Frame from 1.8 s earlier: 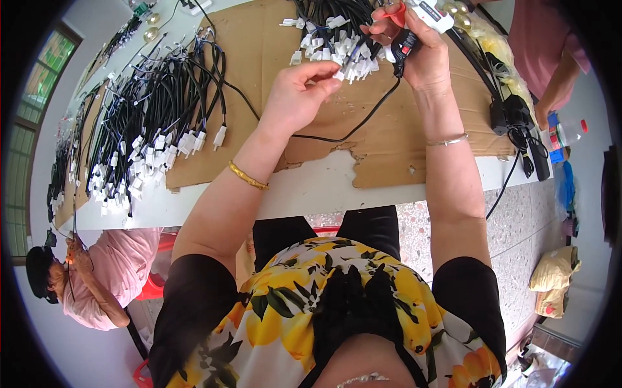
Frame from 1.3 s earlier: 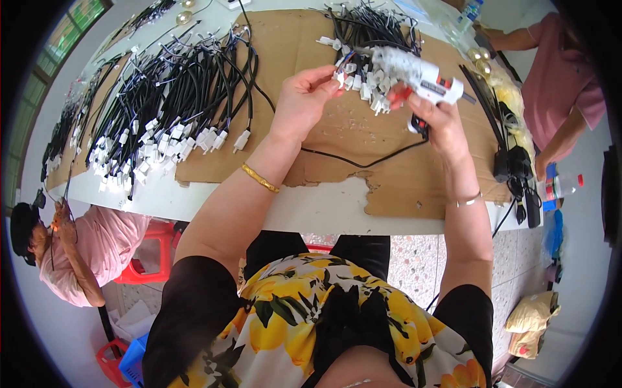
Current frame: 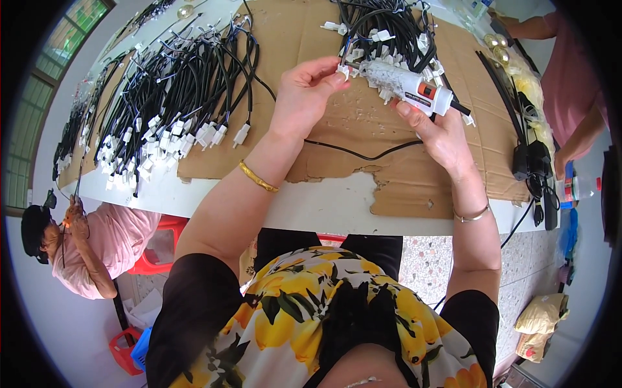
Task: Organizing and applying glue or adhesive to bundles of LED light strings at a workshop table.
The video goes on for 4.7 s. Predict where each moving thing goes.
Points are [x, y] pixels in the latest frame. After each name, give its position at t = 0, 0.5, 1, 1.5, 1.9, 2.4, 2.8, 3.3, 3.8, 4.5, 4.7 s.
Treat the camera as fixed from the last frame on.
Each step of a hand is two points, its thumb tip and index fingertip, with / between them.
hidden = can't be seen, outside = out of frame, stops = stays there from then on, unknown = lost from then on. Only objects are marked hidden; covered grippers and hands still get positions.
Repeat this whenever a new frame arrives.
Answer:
left hand: [342, 73]/[343, 60] [340, 77]/[342, 61] [340, 76]/[333, 59] [340, 77]/[329, 61] [341, 78]/[330, 63] [340, 75]/[327, 62] stops

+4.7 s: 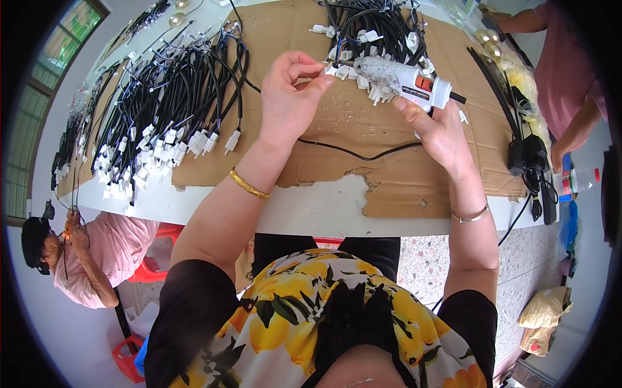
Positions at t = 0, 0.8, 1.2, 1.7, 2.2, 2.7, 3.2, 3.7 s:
black cable with white connector: [344, 32] [345, 32] [347, 31] [352, 33] [364, 40] [362, 36] [362, 35] [367, 38]

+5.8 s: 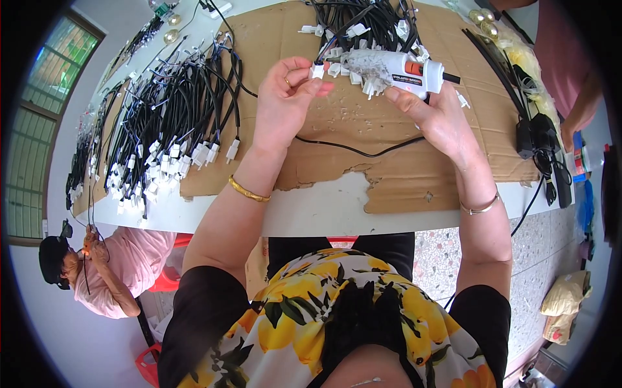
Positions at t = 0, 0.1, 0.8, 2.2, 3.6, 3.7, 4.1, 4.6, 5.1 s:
black cable with white connector: [343, 29] [344, 29] [353, 38] [361, 43] [357, 39] [357, 39] [357, 37] [358, 42] [360, 46]

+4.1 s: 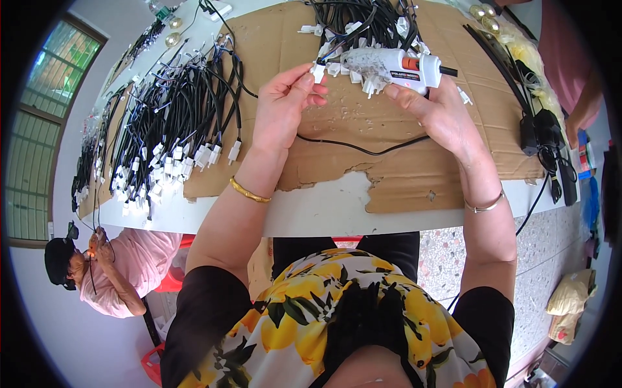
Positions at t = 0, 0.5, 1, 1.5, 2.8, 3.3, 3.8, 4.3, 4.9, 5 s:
black cable with white connector: [355, 35] [357, 40] [359, 44] [359, 47] [360, 43] [360, 38] [363, 37] stops

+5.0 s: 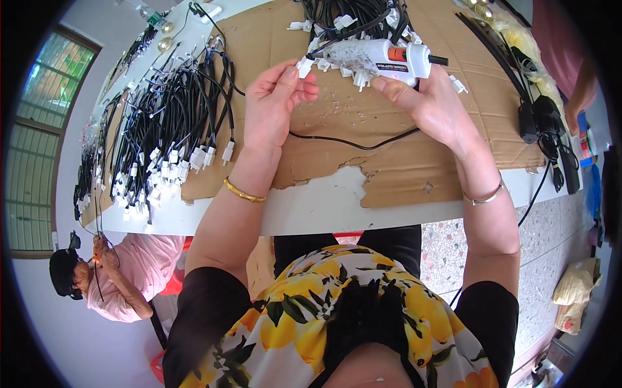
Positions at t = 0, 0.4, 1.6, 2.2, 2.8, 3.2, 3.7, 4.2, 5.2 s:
black cable with white connector: [355, 30] [358, 35] [347, 28] [347, 25] [343, 20] [342, 22] [331, 16] [351, 32] [354, 31]
left hand: [292, 68]/[304, 62] [297, 70]/[304, 61] [282, 67]/[303, 67] [284, 71]/[307, 72] [283, 71]/[306, 74] [287, 73]/[308, 79] [280, 70]/[295, 67] stops

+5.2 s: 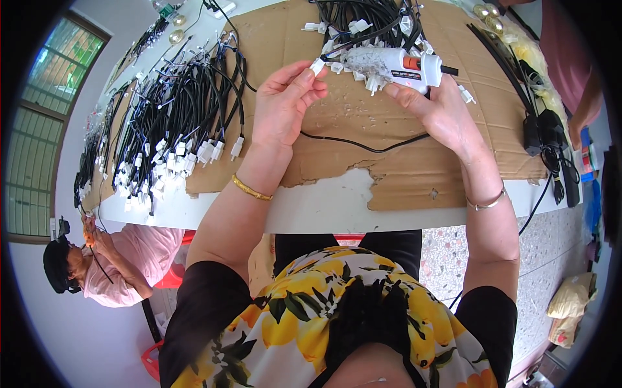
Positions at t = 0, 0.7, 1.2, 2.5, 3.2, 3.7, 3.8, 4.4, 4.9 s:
white hot glue gun: [399, 66] [416, 57] [455, 42] [454, 48] [451, 55] [447, 58] [447, 57] [441, 53] [436, 53]
black cable with white connector: [369, 36] [362, 24] [324, 1] [207, 120] [217, 114] [232, 113] [232, 112] hidden hidden
left hand: [308, 71]/[312, 63] [299, 68]/[318, 72] [287, 49]/[309, 54] [233, 179]/[233, 160] [243, 177]/[237, 162] [247, 180]/[235, 167] [246, 181]/[233, 167] [153, 47]/[162, 44] [124, 59]/[131, 58]
right hand: [393, 89]/[393, 79] [400, 80]/[400, 70] [441, 54]/[432, 66] [439, 54]/[433, 71] [432, 67]/[426, 78] [430, 71]/[418, 78] [429, 70]/[417, 77] [425, 69]/[414, 68] [423, 70]/[416, 75]

